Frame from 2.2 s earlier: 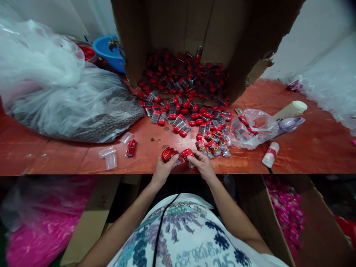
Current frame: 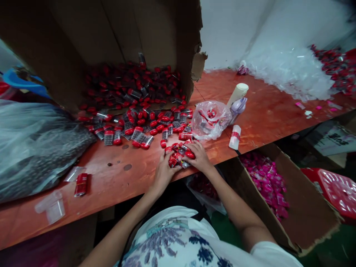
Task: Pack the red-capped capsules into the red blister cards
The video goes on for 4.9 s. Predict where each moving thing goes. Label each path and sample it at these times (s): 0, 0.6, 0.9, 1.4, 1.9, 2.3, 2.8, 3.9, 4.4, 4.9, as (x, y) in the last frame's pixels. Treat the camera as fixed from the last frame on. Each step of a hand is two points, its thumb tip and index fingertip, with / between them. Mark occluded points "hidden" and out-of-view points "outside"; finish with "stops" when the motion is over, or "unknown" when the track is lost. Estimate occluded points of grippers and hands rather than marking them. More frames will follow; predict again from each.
stack of red blister cards: (171, 159) (177, 163) (201, 176) (193, 161) (186, 153) (186, 154) (203, 186) (97, 198) (102, 187) (111, 184)
red-capped capsule in red card: (190, 154) (195, 158) (220, 172) hidden hidden hidden hidden hidden hidden hidden
bunch of packed capsules: (179, 154) (186, 156) (208, 165) hidden hidden hidden hidden hidden hidden hidden
red-capped capsule in red card: (186, 136) (186, 136) (186, 136) (186, 136) (186, 136) (185, 140) (213, 162) hidden hidden hidden
red-capped capsule: (139, 139) (139, 139) (139, 139) (139, 139) (139, 139) (139, 139) (139, 139) (119, 156) (147, 161) (151, 158)
left hand: (180, 166)/(174, 152) (186, 168)/(182, 156) (206, 180)/(206, 169) (194, 164)/(200, 155) (181, 157)/(189, 144) (181, 159)/(191, 148) (203, 192)/(210, 184) (107, 193)/(103, 191) (114, 179)/(111, 181) (119, 179)/(117, 177)
right hand: (183, 159)/(184, 145) (190, 162)/(189, 148) (213, 175)/(213, 160) (214, 158)/(209, 153) (198, 134)/(195, 127) (187, 145)/(185, 137) (213, 176)/(212, 166) (119, 165)/(110, 159) (137, 167)/(136, 162) (150, 160)/(140, 157)

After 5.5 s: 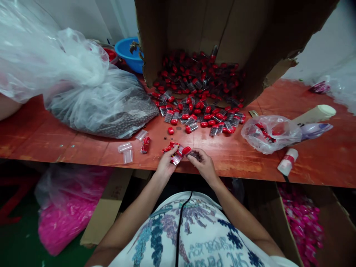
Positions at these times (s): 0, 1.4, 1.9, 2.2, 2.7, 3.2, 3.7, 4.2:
stack of red blister cards: (172, 151) (174, 149) (175, 149) (177, 149) (181, 154) (183, 154) (178, 151) (168, 150)
red-capped capsule: (190, 152) (192, 154) (192, 153) (192, 154) (194, 154) (196, 156) (215, 148) (215, 148)
left hand: (178, 147)/(178, 145) (188, 154)/(184, 150) (190, 153)/(186, 151) (192, 155)/(187, 152) (192, 155)/(192, 154) (192, 155)/(191, 154) (187, 152)/(184, 149) (174, 147)/(171, 146)
right hand: (190, 157)/(190, 151) (192, 158)/(191, 152) (192, 158)/(192, 152) (192, 162)/(193, 146) (194, 163)/(194, 153) (199, 164)/(200, 151) (190, 155)/(187, 145) (193, 134)/(189, 129)

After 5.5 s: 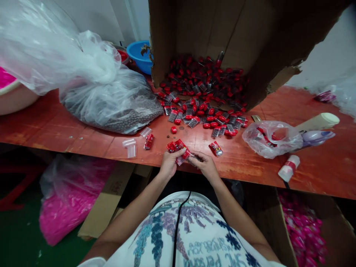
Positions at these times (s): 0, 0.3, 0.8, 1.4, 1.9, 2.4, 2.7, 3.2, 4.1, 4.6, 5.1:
stack of red blister cards: (175, 149) (176, 148) (178, 150) (178, 147) (177, 147) (179, 150) (179, 151) (181, 152) (187, 148) (181, 147) (174, 144)
red-capped capsule: (190, 155) (193, 153) (190, 152) (192, 153) (194, 153) (193, 156) (192, 154) (194, 151) (212, 149) stops
red-capped capsule: (215, 133) (215, 133) (215, 133) (215, 133) (215, 133) (215, 133) (215, 133) (215, 133) (215, 133) (215, 131) (195, 147)
left hand: (186, 149)/(182, 148) (188, 151)/(185, 148) (190, 154)/(187, 151) (190, 151)/(184, 150) (190, 153)/(186, 151) (193, 155)/(190, 153) (192, 154)/(188, 154) (193, 155)/(191, 154) (194, 149)/(191, 148) (187, 145)/(184, 144) (180, 141)/(179, 140)
right hand: (190, 159)/(188, 152) (192, 156)/(193, 151) (194, 158)/(193, 148) (195, 158)/(196, 151) (192, 159)/(195, 151) (192, 161)/(195, 154) (191, 162)/(194, 150) (199, 159)/(200, 150) (198, 149)/(196, 142) (213, 133)/(217, 129) (195, 151)/(196, 141)

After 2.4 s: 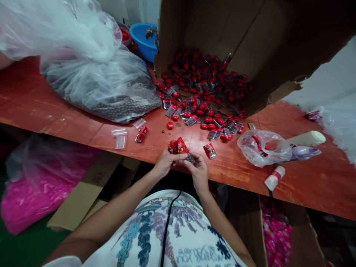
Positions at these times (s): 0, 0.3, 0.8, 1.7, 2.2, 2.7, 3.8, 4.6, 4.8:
stack of red blister cards: (174, 148) (174, 148) (176, 150) (182, 147) (176, 144) (169, 141) (172, 140) (177, 144) (179, 142)
red-capped capsule: (188, 156) (188, 154) (190, 150) (210, 152) stops
red-capped capsule: (212, 134) (212, 134) (212, 134) (212, 134) (212, 133) (191, 147) (189, 151) stops
left hand: (188, 155)/(185, 152) (187, 154)/(182, 154) (188, 155)/(185, 153) (190, 149)/(187, 147) (183, 144)/(179, 142) (176, 138)/(175, 137) (186, 148)/(181, 144) (189, 155)/(184, 149) (191, 153)/(186, 149)
right hand: (186, 161)/(190, 154) (185, 162)/(189, 150) (193, 160)/(195, 150) (193, 149)/(193, 142) (210, 135)/(214, 132) (191, 151)/(193, 141) (190, 157)/(189, 147) (190, 160)/(192, 146) (192, 158)/(192, 148)

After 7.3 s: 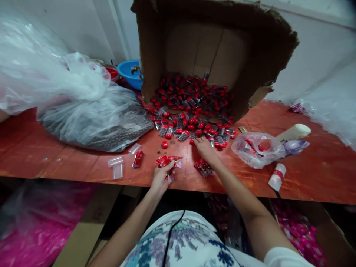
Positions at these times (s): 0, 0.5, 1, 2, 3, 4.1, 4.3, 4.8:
stack of red blister cards: (168, 162) (163, 165) (160, 163) (167, 163) (176, 165) (172, 162) (166, 161) (160, 162)
red-capped capsule: (193, 141) (182, 151) (181, 164) (184, 167) (186, 167) (218, 162) stops
left hand: (175, 162)/(172, 160) (167, 159)/(165, 161) (170, 160)/(166, 160) (180, 169)/(174, 155) (188, 171)/(183, 168) (182, 165)/(177, 160) (174, 160)/(169, 158) (166, 157)/(163, 158)
right hand: (196, 144)/(192, 142) (183, 152)/(181, 150) (180, 165)/(179, 159) (184, 175)/(185, 164) (189, 176)/(189, 163) (185, 165)/(178, 158) (183, 149)/(180, 144) (182, 146)/(180, 138)

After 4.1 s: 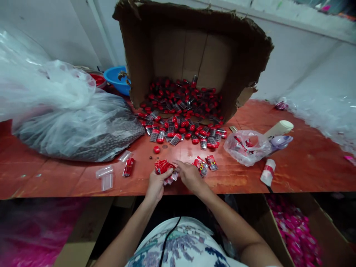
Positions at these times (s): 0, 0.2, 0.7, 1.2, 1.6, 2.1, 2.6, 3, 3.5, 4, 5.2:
stack of red blister cards: (165, 168) (158, 167) (152, 169) (154, 170) (156, 168) (156, 169) (159, 169) (163, 169) (165, 171) (168, 168) (152, 172)
red-capped capsule: (176, 139) (176, 139) (173, 147) (176, 171) (175, 172) (178, 174) (177, 175) (178, 172) (181, 170) (184, 169) hidden
red-capped capsule: hidden hidden hidden hidden hidden hidden hidden hidden hidden (181, 138) (174, 160)
left hand: (174, 170)/(169, 166) (167, 166)/(162, 164) (159, 163)/(155, 165) (162, 164)/(159, 164) (165, 168)/(162, 165) (170, 171)/(164, 167) (173, 177)/(168, 172) (176, 174)/(171, 171) (177, 174)/(175, 170) (177, 169)/(173, 167) (157, 167)/(155, 167)
right hand: (178, 170)/(170, 163) (176, 153)/(172, 148) (174, 150)/(172, 143) (175, 178)/(174, 164) (176, 178)/(174, 167) (177, 181)/(175, 170) (178, 180)/(176, 172) (179, 179)/(180, 167) (189, 175)/(187, 165) (185, 172)/(183, 164) (173, 167)/(171, 166)

